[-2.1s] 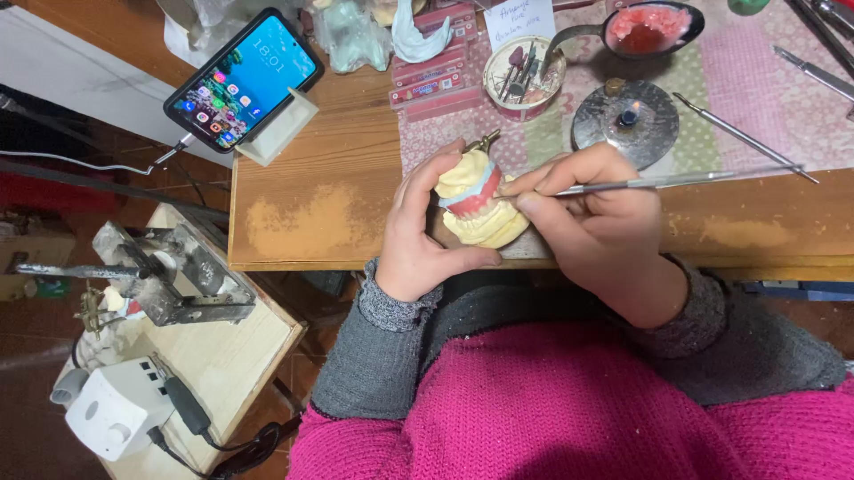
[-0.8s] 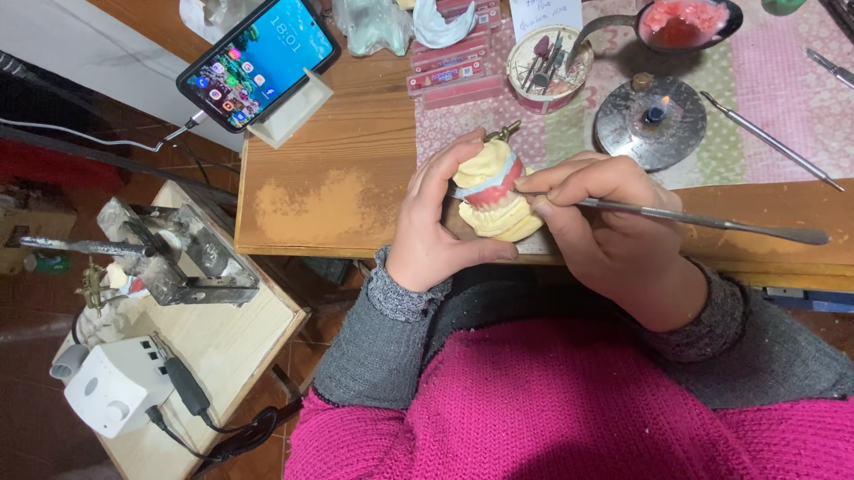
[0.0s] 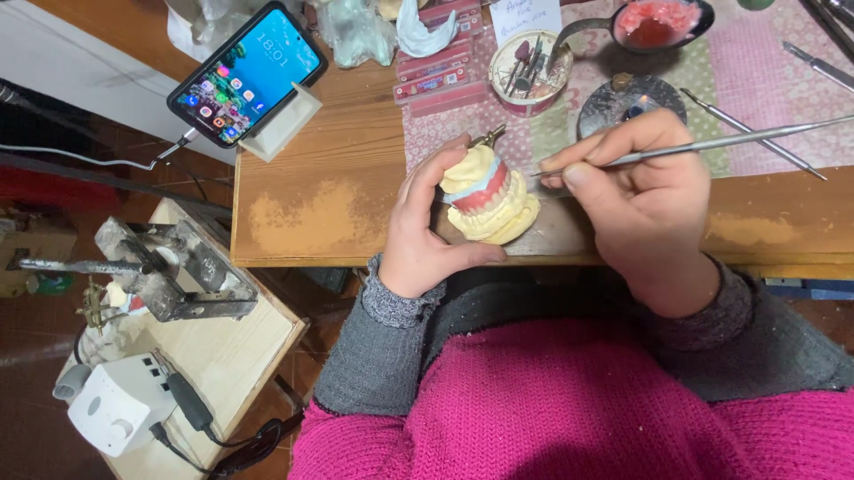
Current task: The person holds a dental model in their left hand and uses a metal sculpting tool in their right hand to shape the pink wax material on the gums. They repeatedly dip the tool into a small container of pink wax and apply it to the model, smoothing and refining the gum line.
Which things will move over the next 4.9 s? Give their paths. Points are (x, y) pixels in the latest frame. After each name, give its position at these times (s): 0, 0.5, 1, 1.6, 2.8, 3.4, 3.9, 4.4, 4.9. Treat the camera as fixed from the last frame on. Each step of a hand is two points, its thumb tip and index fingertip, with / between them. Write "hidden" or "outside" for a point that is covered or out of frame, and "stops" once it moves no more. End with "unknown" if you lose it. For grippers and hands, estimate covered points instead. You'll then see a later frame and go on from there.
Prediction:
yellow dental model with pink wax gums: (487, 195) (482, 196) (487, 194) (480, 195) (442, 185) (373, 166) (403, 166) (413, 167) (483, 180)
long metal wax sculpting tool: (694, 145) (643, 221) (700, 170) (652, 211) outside (610, 132) (554, 222) (543, 230) (743, 14)
left hand: (504, 256)/(460, 150) (501, 256)/(460, 150) (503, 255)/(461, 148) (496, 254)/(457, 149) (473, 220)/(407, 143) (416, 191)/(327, 146) (444, 198)/(358, 141) (452, 199)/(367, 141) (506, 213)/(447, 136)
right hand: (573, 166)/(604, 157) (522, 225)/(546, 215) (575, 188)/(609, 170) (534, 230)/(560, 224) outside unknown

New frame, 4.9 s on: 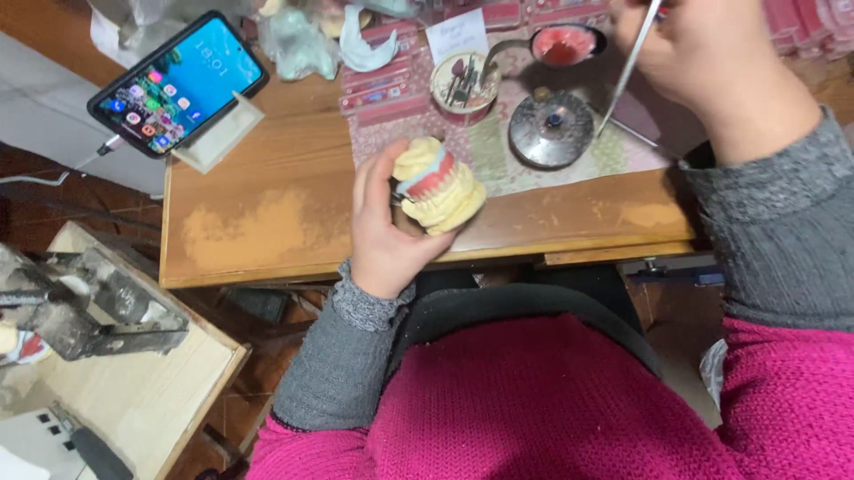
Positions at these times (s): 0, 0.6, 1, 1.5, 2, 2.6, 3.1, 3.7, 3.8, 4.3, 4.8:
yellow dental model with pink wax gums: (436, 185) (444, 181) (443, 182) (443, 174) stops
long metal wax sculpting tool: (638, 47) (688, 55) (620, 201) (584, 219) (581, 230) (568, 234) (563, 234) (570, 231) (568, 232) (573, 234) (573, 226)
left hand: (458, 216)/(401, 142) (463, 219)/(409, 144) (469, 232)/(407, 143) (474, 227)/(411, 135) (475, 226)/(418, 131) stops
right hand: (646, 11)/(644, 13) (633, 16)/(645, 25) (548, 178)/(540, 160) (497, 194)/(529, 189) (497, 193)/(526, 188) (491, 197)/(526, 195) (486, 200)/(519, 194) (493, 195)/(524, 193) (492, 196)/(524, 193) (484, 196)/(512, 194) (484, 197)/(508, 192)

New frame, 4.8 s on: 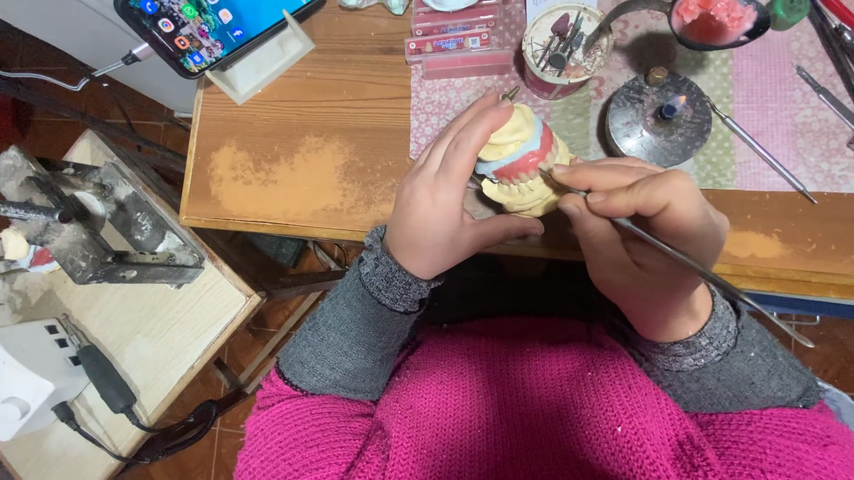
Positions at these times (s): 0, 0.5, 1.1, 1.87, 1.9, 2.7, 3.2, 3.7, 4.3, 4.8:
long metal wax sculpting tool: (678, 256) (697, 244) (699, 247) (726, 212) (735, 199) (745, 162) (746, 156) (716, 187) (711, 211) (752, 133)
right hand: (568, 196)/(604, 198) (573, 195)/(609, 197) (580, 193)/(609, 199) (588, 179)/(628, 179) (590, 179)/(630, 177) (586, 174)/(627, 161) (588, 166)/(628, 153) (572, 184)/(612, 175) (567, 181)/(610, 178) (601, 157)/(634, 137)

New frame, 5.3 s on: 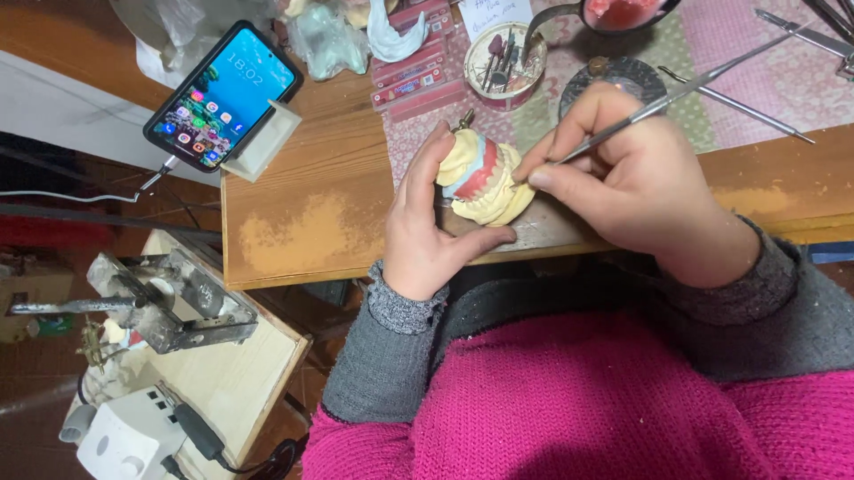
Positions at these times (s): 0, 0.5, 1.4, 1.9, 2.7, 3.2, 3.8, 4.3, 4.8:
yellow dental model with pink wax gums: (483, 177) (483, 177) (487, 174) (478, 169) (465, 197) (469, 201) (482, 233) stops
long metal wax sculpting tool: (659, 103) (671, 99) outside outside (764, 133) (762, 136) (702, 260) (688, 260) (687, 251)
left hand: (510, 238)/(446, 135) (510, 237)/(445, 137) (510, 229)/(446, 127) (496, 213)/(432, 128) (462, 245)/(442, 149) (457, 251)/(437, 146) (427, 264)/(498, 160) stops
right hand: (544, 170)/(566, 145) (544, 166)/(569, 144) outside outside (701, 114)/(735, 120) (694, 115)/(731, 124) (586, 247)/(632, 222) (570, 239)/(615, 227) (571, 236)/(619, 220)

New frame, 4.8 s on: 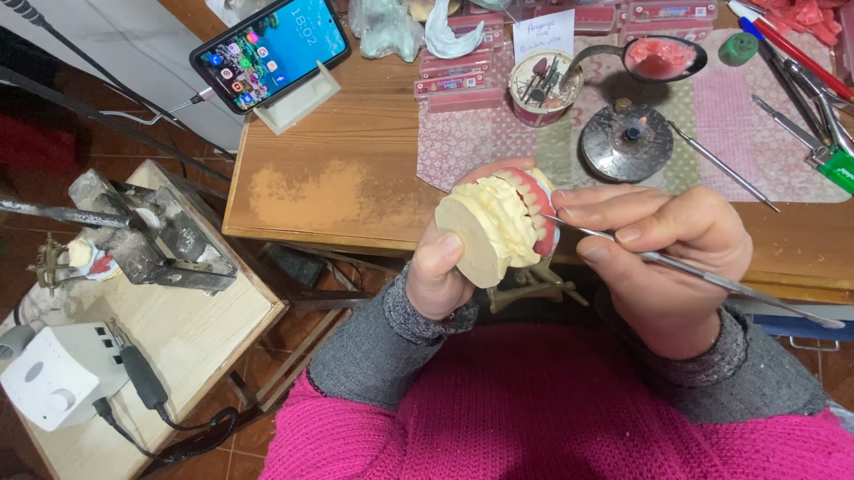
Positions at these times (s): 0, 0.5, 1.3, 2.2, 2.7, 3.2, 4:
yellow dental model with pink wax gums: (498, 224) (492, 214) (478, 173) (467, 163) (488, 169) (494, 165) (538, 175)
long metal wax sculpting tool: (691, 271) (807, 165) (805, 6) (677, 186) (625, 261) (794, 169) hidden
left hand: (453, 239)/(521, 168) (449, 231)/(498, 168) (491, 215)/(444, 123) (481, 200)/(427, 117) (494, 206)/(451, 120) (490, 226)/(458, 112) (535, 231)/(509, 125)
right hand: (586, 243)/(636, 233) (705, 130)/(766, 133) (757, 26)/(767, 28) (751, 107)/(769, 115) (559, 241)/(580, 243) (708, 148)/(748, 145) (759, 53)/(759, 53)

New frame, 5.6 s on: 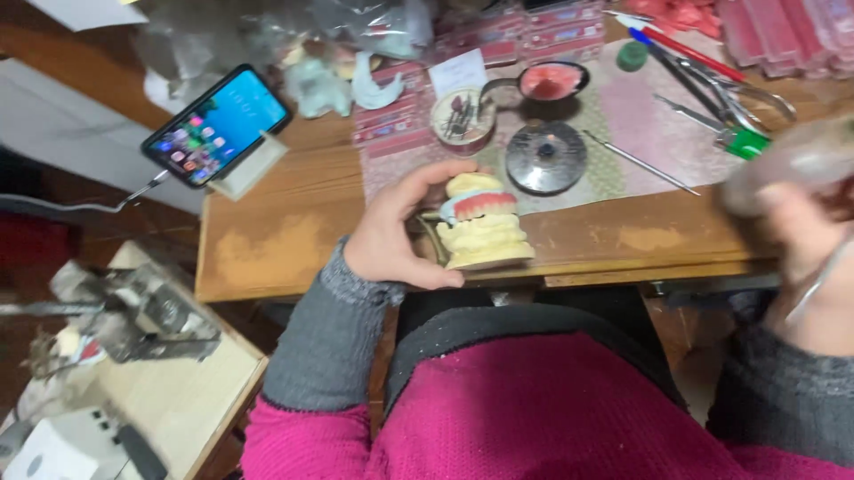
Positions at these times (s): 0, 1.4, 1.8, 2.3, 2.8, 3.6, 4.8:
yellow dental model with pink wax gums: (482, 220) (467, 239) (463, 238) (456, 235) (460, 229) (469, 216) (472, 211)
long metal wax sculpting tool: (821, 276) (647, 268) (640, 272) (636, 274) (675, 247) (628, 241) hidden
small translucent alcohol torch bottle: (787, 167) (562, 231) (561, 235) (562, 238) (601, 189) (545, 214) (781, 136)
left hand: (461, 280)/(469, 163) (432, 292)/(470, 178) (423, 286)/(468, 172) (416, 284)/(460, 167) (429, 293)/(446, 170) (460, 280)/(454, 158) (480, 267)/(435, 182)
right hand: (728, 209)/(776, 171) (562, 265)/(638, 239) (559, 268)/(636, 245) (556, 268)/(629, 251) (583, 238)/(658, 225) (553, 248)/(621, 223) unknown

